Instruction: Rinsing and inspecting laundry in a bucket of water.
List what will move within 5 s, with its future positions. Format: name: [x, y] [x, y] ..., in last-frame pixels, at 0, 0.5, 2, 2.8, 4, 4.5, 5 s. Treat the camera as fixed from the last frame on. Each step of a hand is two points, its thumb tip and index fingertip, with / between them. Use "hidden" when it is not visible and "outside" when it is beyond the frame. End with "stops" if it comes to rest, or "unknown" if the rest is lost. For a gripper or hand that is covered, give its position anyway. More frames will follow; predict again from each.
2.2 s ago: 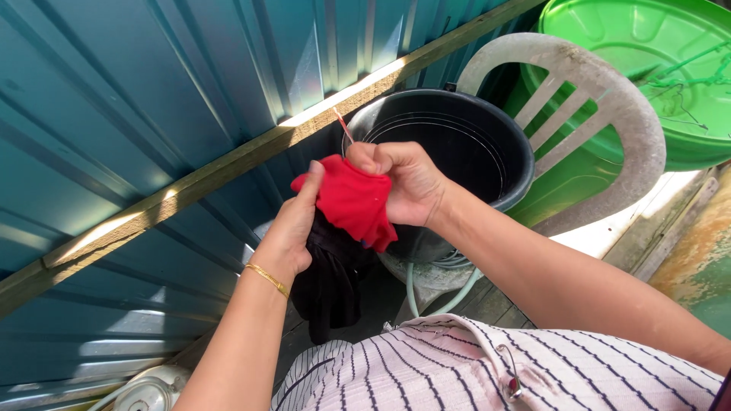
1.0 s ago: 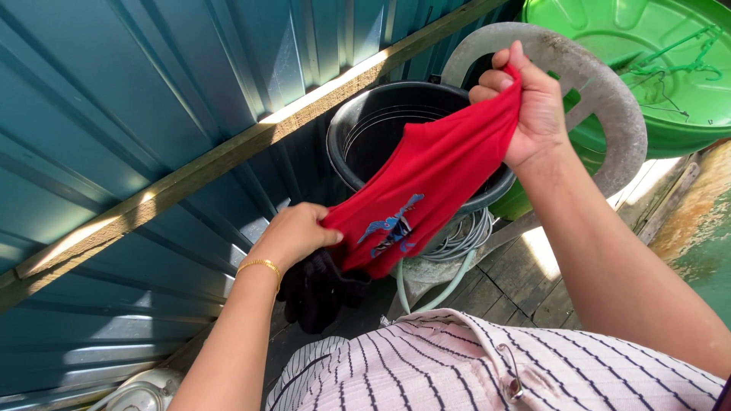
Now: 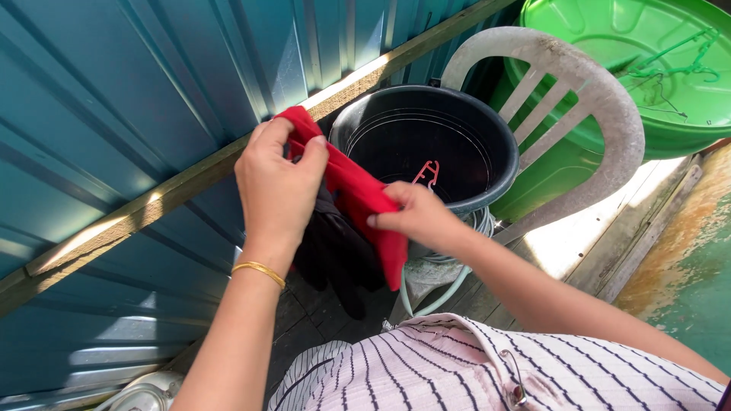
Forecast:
red T-shirt with blue print: [352, 192] [398, 194] [484, 213] [517, 232] [536, 167] [631, 172] [530, 164]
black shorts: [337, 251] [316, 278] [385, 196] [406, 198] [409, 199] [424, 210] [389, 215]
left hand: [319, 138]/[308, 129] [305, 179]/[308, 167] [351, 90]/[340, 72] [363, 85]/[355, 73] [402, 136]/[396, 147] [410, 146]/[406, 153] [339, 152]/[353, 145]
right hand: [372, 226]/[370, 209] [433, 137]/[451, 122] [449, 126]/[449, 128] [478, 196]/[472, 194] [600, 78]/[600, 73] outside [611, 34]/[603, 34]

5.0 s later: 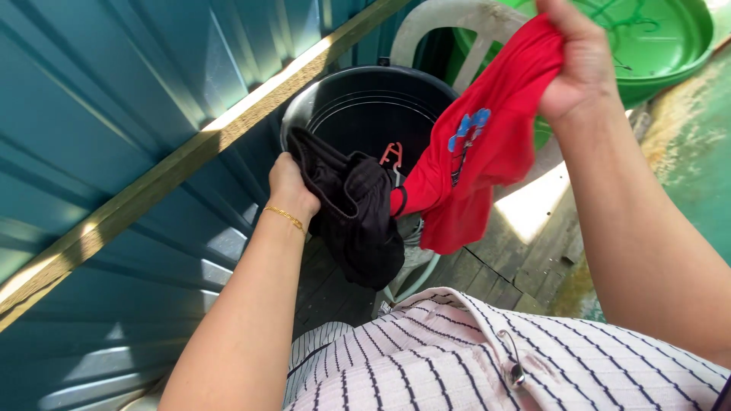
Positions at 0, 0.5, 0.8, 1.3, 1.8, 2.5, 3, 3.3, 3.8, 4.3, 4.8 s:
red T-shirt with blue print: [485, 143] [411, 211] [459, 130] stops
black shorts: [356, 211] [303, 210] [300, 199] [391, 196] [582, 202] [617, 150] [649, 153] [696, 169] [711, 140] [730, 99] outside
left hand: [294, 153]/[309, 144] [210, 153]/[228, 141] [209, 132]/[237, 127] [313, 123]/[376, 121] [579, 170]/[545, 162] outside/[621, 9] [625, 41]/[625, 31] [654, 70]/[673, 53] [685, 68]/[687, 64] outside/[703, 14] outside
right hand: [547, 0]/[539, 2] [402, 177]/[410, 153] [367, 149]/[371, 159] [422, 148]/[401, 149] [641, 120]/[612, 117] [723, 154]/[723, 129] outside outside outside outside outside

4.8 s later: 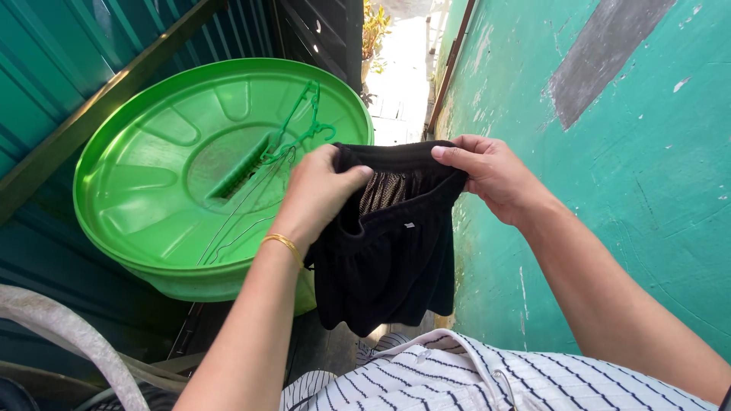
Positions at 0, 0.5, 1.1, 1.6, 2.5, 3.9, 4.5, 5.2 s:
black shorts: [386, 240] [393, 216] [384, 248] [385, 219] [287, 211] [353, 189] [324, 101] [349, 23]
left hand: [367, 170]/[354, 163] [374, 172]/[372, 156] [356, 172]/[366, 170] [353, 189]/[337, 129] [261, 149]/[278, 146] [332, 125]/[348, 121] [286, 20]/[308, 25] outside
right hand: [438, 152]/[432, 155] [432, 164]/[424, 152] [441, 186]/[431, 177] [406, 144]/[407, 142] [321, 261]/[281, 209] [356, 78]/[374, 105] outside/[335, 14] outside

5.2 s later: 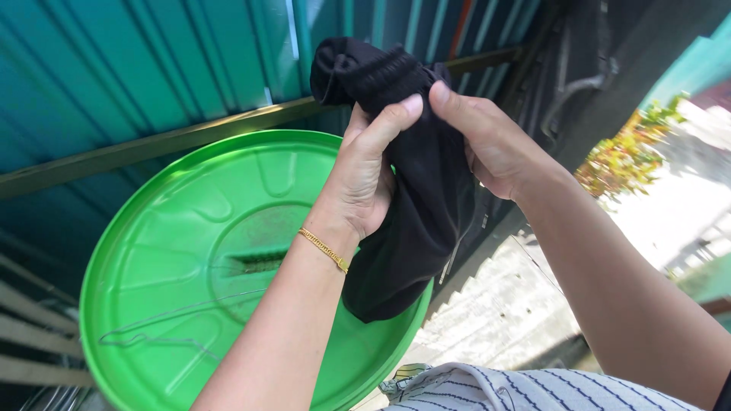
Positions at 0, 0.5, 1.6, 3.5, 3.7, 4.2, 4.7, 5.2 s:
black shorts: [409, 183] [363, 158] [109, 315] [22, 356] [53, 357] [137, 278] stops
left hand: [413, 105]/[405, 77] [394, 33]/[376, 35] outside outside outside outside outside outside
right hand: [440, 82]/[407, 105] [388, 118]/[388, 47] [224, 372]/[208, 369] unknown

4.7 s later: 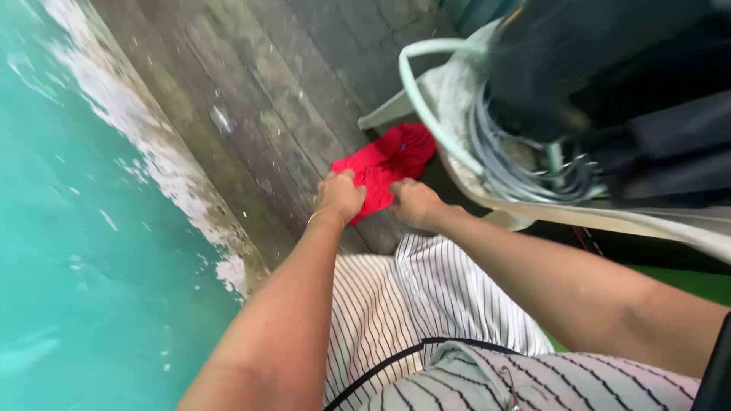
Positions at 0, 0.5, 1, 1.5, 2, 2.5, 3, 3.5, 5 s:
red T-shirt with blue print: [383, 166] [381, 172] [361, 160] [327, 172] outside outside outside outside outside
left hand: [365, 190]/[352, 176] [358, 195]/[350, 186] [322, 158]/[324, 180] [303, 130]/[313, 129] unknown
right hand: [393, 215]/[392, 191] [381, 195]/[383, 191] [343, 151]/[340, 166] [363, 119]/[387, 150] outside unknown

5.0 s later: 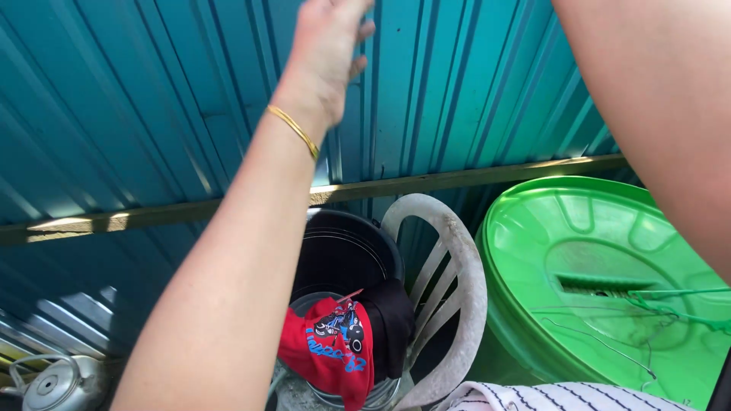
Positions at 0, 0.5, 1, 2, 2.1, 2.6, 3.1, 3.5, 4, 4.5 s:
red T-shirt with blue print: [329, 346] [329, 346] [329, 346] [338, 279] [339, 285] [339, 300] [338, 303] [353, 289] [370, 187] [386, 139]
black shorts: [391, 325] [391, 325] [391, 325] [391, 325] [391, 325] [391, 325] [391, 325] [391, 325] [365, 288] [365, 241]
left hand: outside [394, 49]/[397, 53] [363, 224]/[355, 229] [324, 224]/[315, 227] [329, 230]/[318, 234] [335, 197]/[308, 177] [357, 274]/[320, 258] [346, 251]/[337, 248] [338, 141]/[345, 143] [309, 196]/[333, 214]

